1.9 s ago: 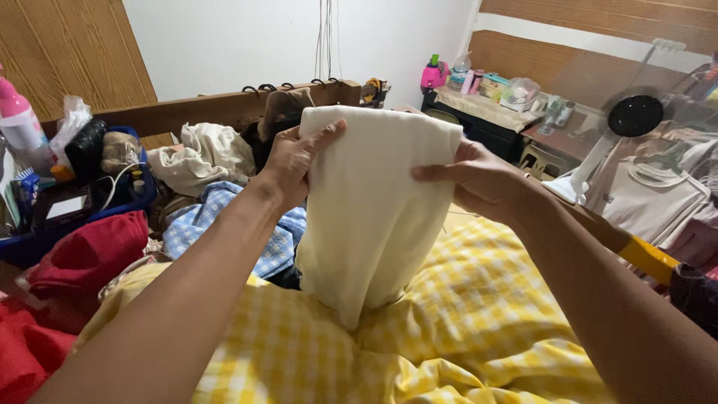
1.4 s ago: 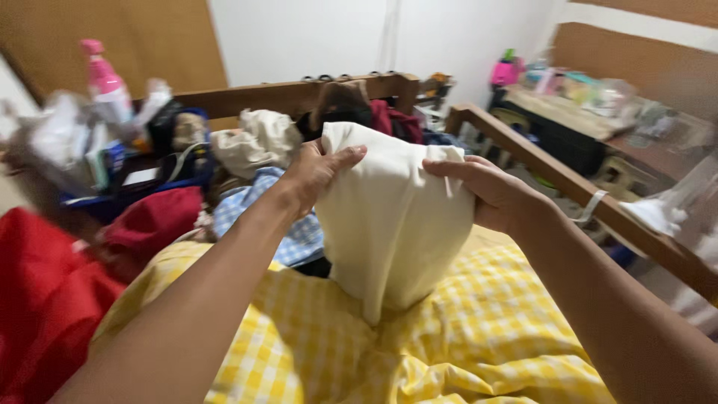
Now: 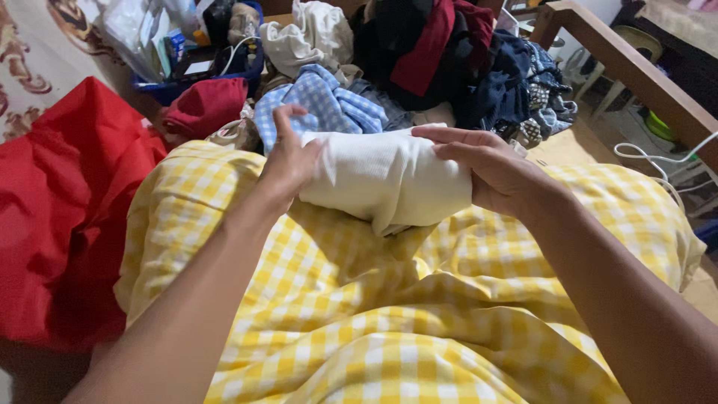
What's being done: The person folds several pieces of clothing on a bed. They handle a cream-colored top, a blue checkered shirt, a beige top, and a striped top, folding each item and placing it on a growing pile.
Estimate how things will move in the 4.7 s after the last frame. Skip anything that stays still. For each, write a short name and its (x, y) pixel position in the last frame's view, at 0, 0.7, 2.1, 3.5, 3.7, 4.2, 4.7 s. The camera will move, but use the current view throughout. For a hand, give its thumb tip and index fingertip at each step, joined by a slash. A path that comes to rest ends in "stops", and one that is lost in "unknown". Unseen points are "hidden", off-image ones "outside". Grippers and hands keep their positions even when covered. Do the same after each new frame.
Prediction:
cream ribbed top: (385, 177) (389, 170) (364, 123) (403, 142) (390, 92) (393, 150) (413, 130)
left hand: (320, 141)/(311, 125) (349, 161)/(354, 126) (346, 94)/(342, 92) (316, 78)/(370, 104) (298, 66)/(343, 65) (299, 63)/(339, 82) (346, 52)/(361, 78)
right hand: (432, 157)/(412, 135) (419, 195)/(418, 148) (387, 105)/(407, 92) (462, 100)/(458, 67) (457, 96)/(445, 103) (429, 91)/(419, 104) (486, 18)/(461, 28)

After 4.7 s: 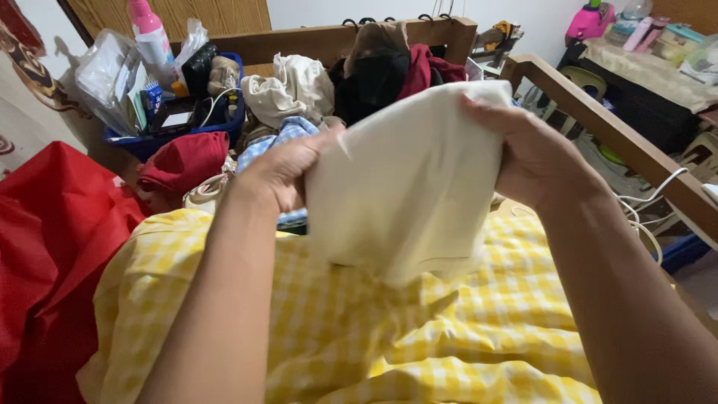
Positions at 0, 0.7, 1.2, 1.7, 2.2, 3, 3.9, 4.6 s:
cream ribbed top: (406, 185) (398, 162) (422, 173) (441, 195) (420, 178) (371, 189) (398, 199) (398, 236)
blue checkered shirt bundled with dark clothes: (275, 144) (275, 144) (275, 144) (275, 144) (275, 144) (275, 144) (302, 173) (419, 60)
left hand: (337, 112)/(351, 134) (334, 98)/(340, 95) (326, 64)/(336, 61) (407, 92)/(418, 98) (382, 115)/(404, 127) (327, 126)/(360, 134) (292, 188)/(284, 201) (406, 75)/(424, 83)
right hand: (474, 90)/(447, 93) (473, 108)/(473, 93) (508, 58)/(464, 57) (423, 64)/(411, 85) (450, 69)/(430, 91) (416, 182)/(397, 200) (434, 189)/(422, 198) (429, 232)/(416, 239)

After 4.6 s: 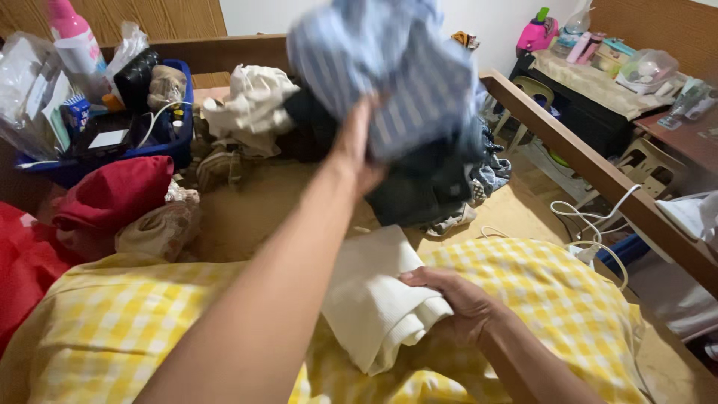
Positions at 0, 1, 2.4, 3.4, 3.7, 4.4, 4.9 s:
cream ribbed top: (379, 297) (290, 238) (157, 309) stops
blue checkered shirt bundled with dark clothes: (393, 90) (470, 393) stops
beige top with navy collar: (252, 107) (252, 107) (252, 107) (350, 168) (319, 180) (300, 248) (317, 229)
left hand: (376, 101)/(394, 109) (259, 152)/(269, 179) (298, 156)/(292, 153) (353, 194)/(341, 154) (262, 151)/(276, 176) (344, 197)/(332, 159) (296, 122)/(305, 83)
right hand: (407, 274)/(392, 279) (343, 201)/(314, 189) (331, 182)/(318, 182) (387, 133)/(360, 138) (411, 100)/(372, 121) (344, 156)/(332, 145) (424, 61)/(393, 78)

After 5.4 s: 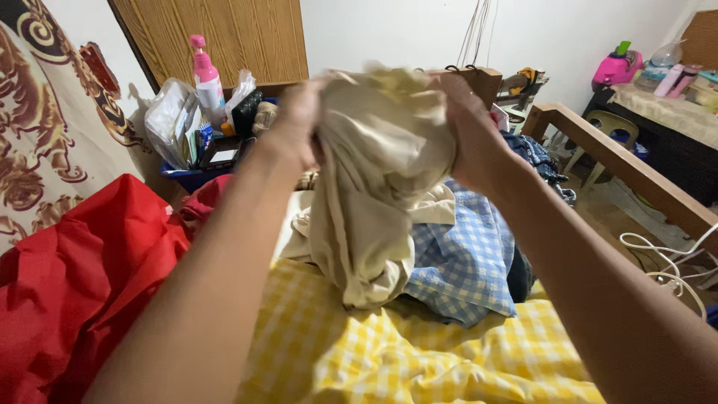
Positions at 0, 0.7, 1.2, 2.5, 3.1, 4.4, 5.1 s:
beige top with navy collar: (372, 185) (382, 199) (371, 204) (372, 227) (381, 228) (378, 217) (371, 219)
left hand: (331, 71)/(350, 90) (351, 136)/(350, 128) (343, 157)/(347, 133) (344, 210)/(336, 201) (382, 185)/(387, 134) (351, 155)/(380, 175) (331, 163)/(357, 176)
right hand: (421, 109)/(409, 108) (422, 147)/(426, 139) (406, 129)/(400, 135) (465, 85)/(438, 93) (400, 129)/(398, 142) (385, 138)/(360, 146) (395, 127)/(385, 128)

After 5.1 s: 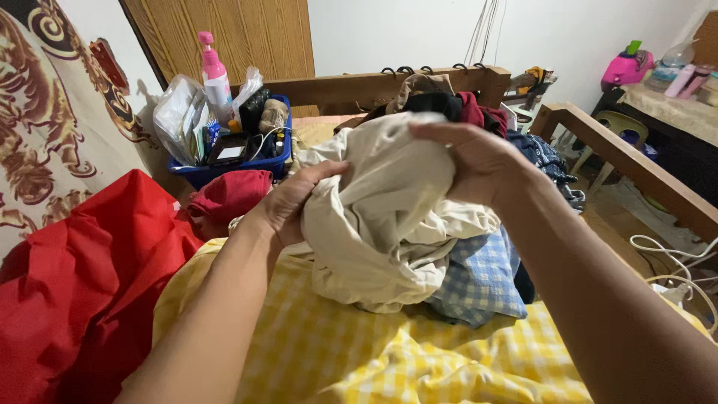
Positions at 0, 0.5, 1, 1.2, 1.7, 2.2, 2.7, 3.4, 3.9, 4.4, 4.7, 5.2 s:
beige top with navy collar: (381, 219) (379, 214) (383, 250) (394, 250) (402, 246) (408, 218) (390, 195) (409, 204) (393, 202) (388, 221) (409, 213) (405, 224)
left hand: (345, 162)/(370, 175) (278, 158)/(298, 168) (320, 197)/(330, 212) (350, 159)/(369, 181) (384, 167)/(387, 117) (370, 123)/(383, 123) (343, 184)/(335, 142) (398, 181)/(399, 143) (343, 84)/(404, 106) (381, 123)/(411, 131) (406, 165)/(428, 177) (363, 229)/(370, 200)
right hand: (412, 127)/(399, 128) (512, 113)/(522, 98) (435, 218)/(439, 230) (423, 176)/(423, 216) (420, 151)/(407, 161) (429, 171)/(436, 153) (461, 87)/(432, 100) (458, 85)/(433, 102) (443, 107)/(441, 111) (379, 165)/(365, 167) (443, 122)/(416, 133) (486, 90)/(485, 90)

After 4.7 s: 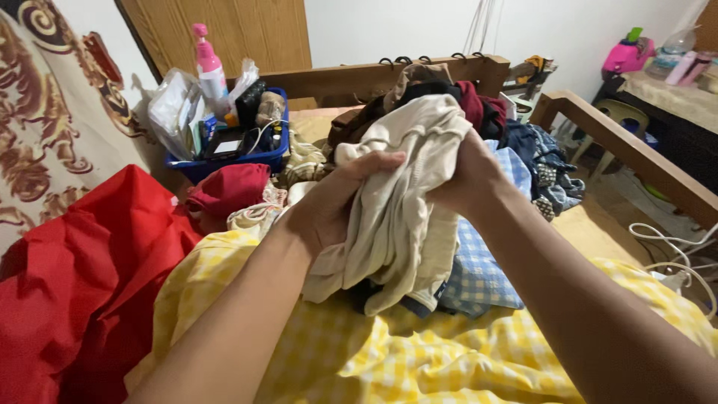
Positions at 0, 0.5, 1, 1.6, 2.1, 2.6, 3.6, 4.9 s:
beige top with navy collar: (402, 202) (399, 213) (380, 215) (438, 179) (399, 193) (409, 199) (393, 205) (385, 215)
left hand: (398, 153)/(421, 165) (357, 219)/(364, 190) (354, 181)/(354, 157) (298, 176)/(314, 184) (356, 79)/(397, 96) (399, 156)/(404, 162) (271, 159)/(255, 163) (315, 162)/(312, 153)
right hand: (435, 110)/(408, 122) (479, 76)/(477, 77) (391, 169)/(385, 167) (513, 81)/(519, 79) (353, 202)/(343, 186) (382, 117)/(365, 111) (515, 95)/(520, 84) (465, 190)/(460, 188)

